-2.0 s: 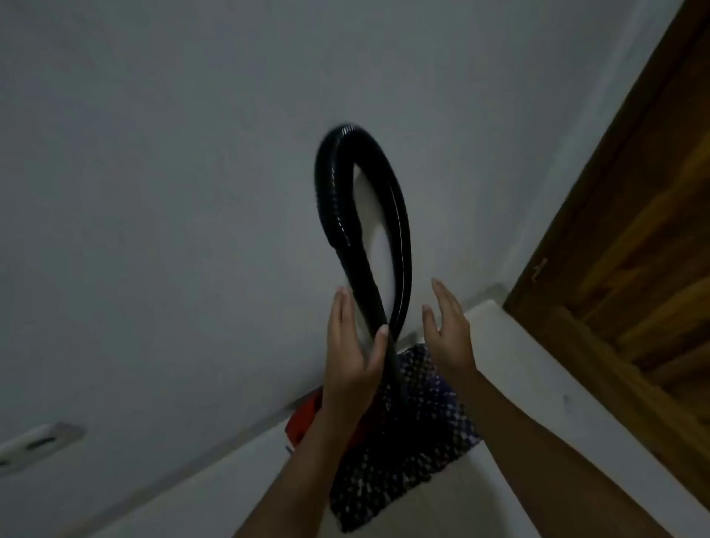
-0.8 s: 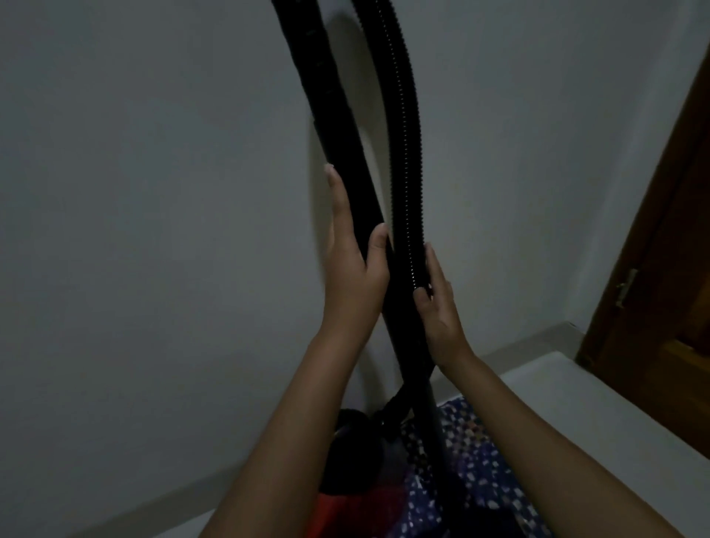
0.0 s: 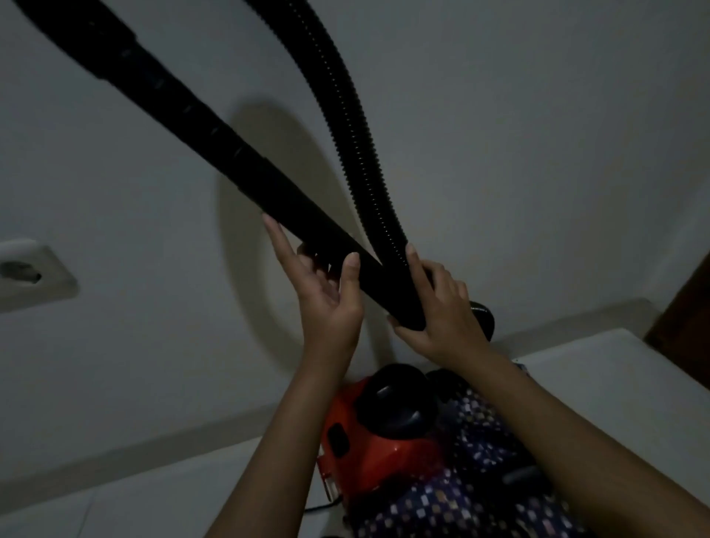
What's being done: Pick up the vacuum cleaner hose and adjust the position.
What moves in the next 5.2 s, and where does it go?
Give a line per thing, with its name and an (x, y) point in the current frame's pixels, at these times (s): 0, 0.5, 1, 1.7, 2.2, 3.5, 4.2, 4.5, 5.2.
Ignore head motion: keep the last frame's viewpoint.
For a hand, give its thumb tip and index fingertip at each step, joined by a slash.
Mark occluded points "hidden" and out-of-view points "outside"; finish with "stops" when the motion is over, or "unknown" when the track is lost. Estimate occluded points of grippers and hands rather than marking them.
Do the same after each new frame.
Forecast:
black vacuum wand with hose and floor nozzle: (383, 286) (415, 294) (418, 294) outside hidden outside outside outside outside
red and black vacuum cleaner canister: (383, 435) (383, 435) (389, 434) (283, 530) outside outside outside stops
left hand: (352, 252)/(266, 215) (412, 380)/(394, 343) (407, 399)/(411, 368) (331, 458)/(372, 391) outside outside outside outside outside
right hand: (385, 318)/(410, 240) (419, 311)/(423, 251) (422, 312)/(421, 254) (383, 93)/outside unknown

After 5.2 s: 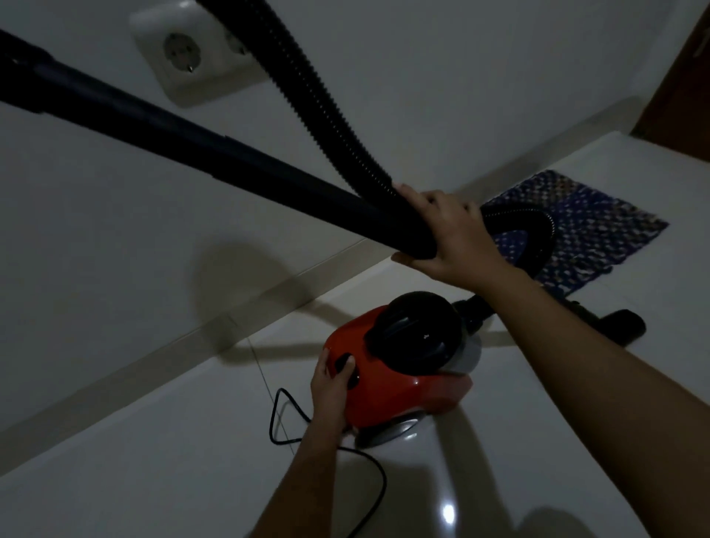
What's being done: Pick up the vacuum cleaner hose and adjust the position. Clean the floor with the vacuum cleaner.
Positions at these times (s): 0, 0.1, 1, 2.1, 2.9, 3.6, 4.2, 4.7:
black vacuum wand with hose and floor nozzle: (383, 227) (385, 222) (389, 270) (695, 537) outside outside outside outside
left hand: (355, 356)/(331, 345) (350, 334)/(328, 326) (359, 276)/(375, 239) outside outside outside outside outside
right hand: (393, 253)/(398, 180) (396, 252)/(401, 177) (409, 295)/(397, 227) (623, 526)/(649, 514) outside outside outside outside

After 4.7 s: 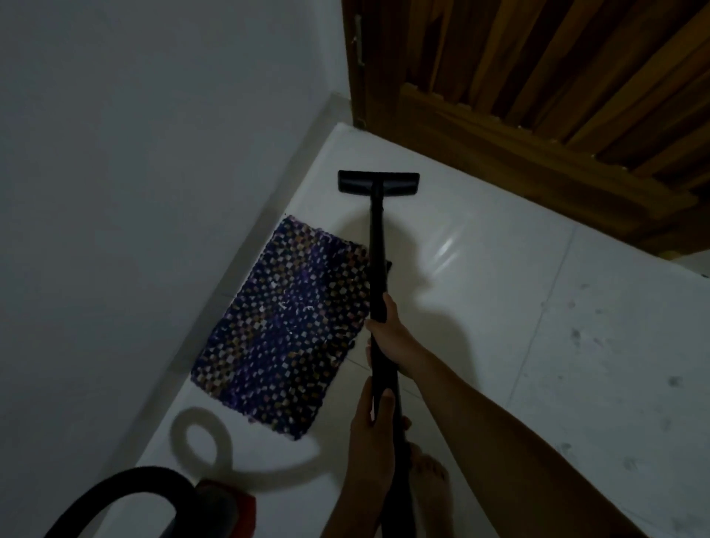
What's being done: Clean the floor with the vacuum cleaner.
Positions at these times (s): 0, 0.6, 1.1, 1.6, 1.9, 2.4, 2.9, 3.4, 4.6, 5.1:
black vacuum wand with hose and floor nozzle: (378, 311) (377, 297) (476, 367) (478, 433) (462, 514) outside outside outside outside outside
left hand: (392, 389)/(386, 369) (391, 364)/(390, 348) (487, 442)/(488, 421) (483, 536)/(469, 492) outside outside outside outside outside outside
right hand: (366, 319)/(385, 291) (362, 297)/(381, 273) (461, 354)/(482, 327) (460, 418)/(483, 388) (442, 488)/(469, 452) outside outside outside outside outside

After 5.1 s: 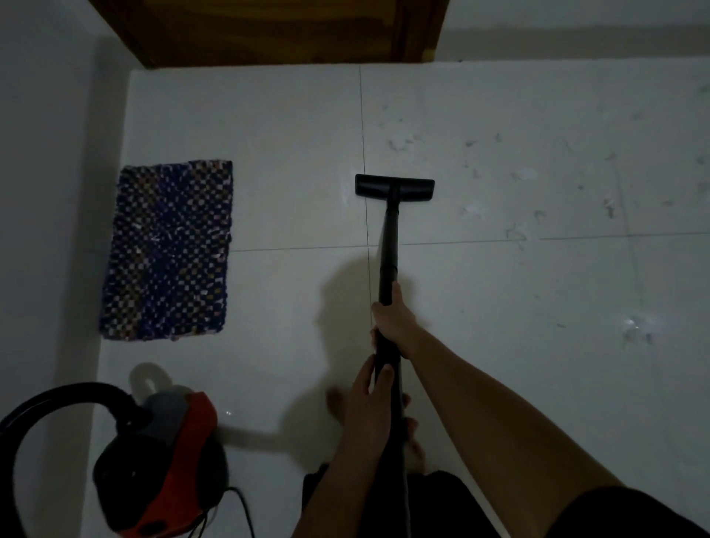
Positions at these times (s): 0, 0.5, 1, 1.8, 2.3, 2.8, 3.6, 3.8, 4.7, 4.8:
black vacuum wand with hose and floor nozzle: (386, 300) (359, 197) (373, 134) (368, 205) (396, 348) (438, 450) outside outside (523, 525) outside
left hand: (393, 366)/(390, 350) (356, 237)/(359, 229) (374, 161)/(372, 163) (370, 250)/(378, 242) (401, 425)/(392, 409) outside/(432, 537) outside outside outside outside
right hand: (374, 308)/(394, 279) (351, 210)/(372, 189) (364, 146)/(381, 128) (355, 227)/(371, 201) (381, 363)/(401, 325) (416, 456)/(427, 412) outside outside (498, 504)/(525, 472) (488, 528)/(516, 496)

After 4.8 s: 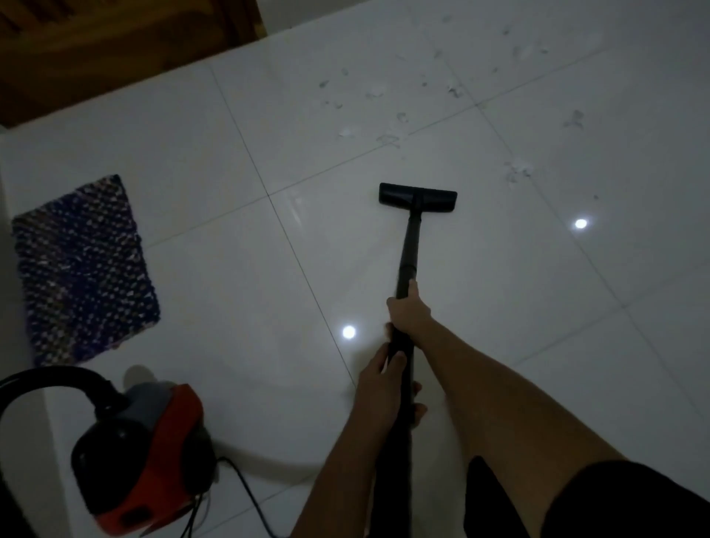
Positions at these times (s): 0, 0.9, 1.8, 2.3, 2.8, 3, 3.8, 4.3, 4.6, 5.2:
black vacuum wand with hose and floor nozzle: (403, 294) (423, 386) (412, 239) (348, 160) (322, 81) (318, 50) (358, 3) (376, 27) (395, 45) (437, 116)
left hand: (402, 353)/(406, 341) (412, 472)/(427, 459) (426, 286)/(427, 276) (363, 188)/(357, 189) (338, 94)/(333, 97) (336, 59)/(332, 64) (371, 1)/(369, 4) (389, 31)/(390, 29) (410, 48)/(419, 30) (458, 133)/(456, 136)
right hand: (391, 302)/(412, 278) (401, 391)/(434, 364) (397, 259)/(410, 229) (343, 178)/(351, 156) (320, 101)/(323, 84) (315, 67)/(319, 53) (354, 28)/(362, 17) (370, 53)/(377, 41) (388, 76)/(395, 63) (426, 140)/(434, 122)

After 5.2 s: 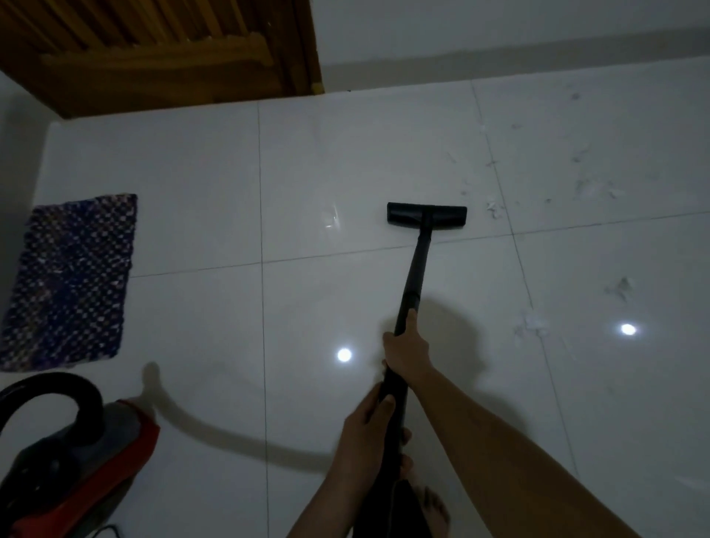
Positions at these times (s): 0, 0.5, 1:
black vacuum wand with hose and floor nozzle: (402, 327) (379, 428) (349, 534)
left hand: (392, 396)/(399, 381) (351, 522)/(366, 500) outside
right hand: (387, 338)/(412, 307) (363, 433)/(395, 398) (334, 517)/(378, 488)

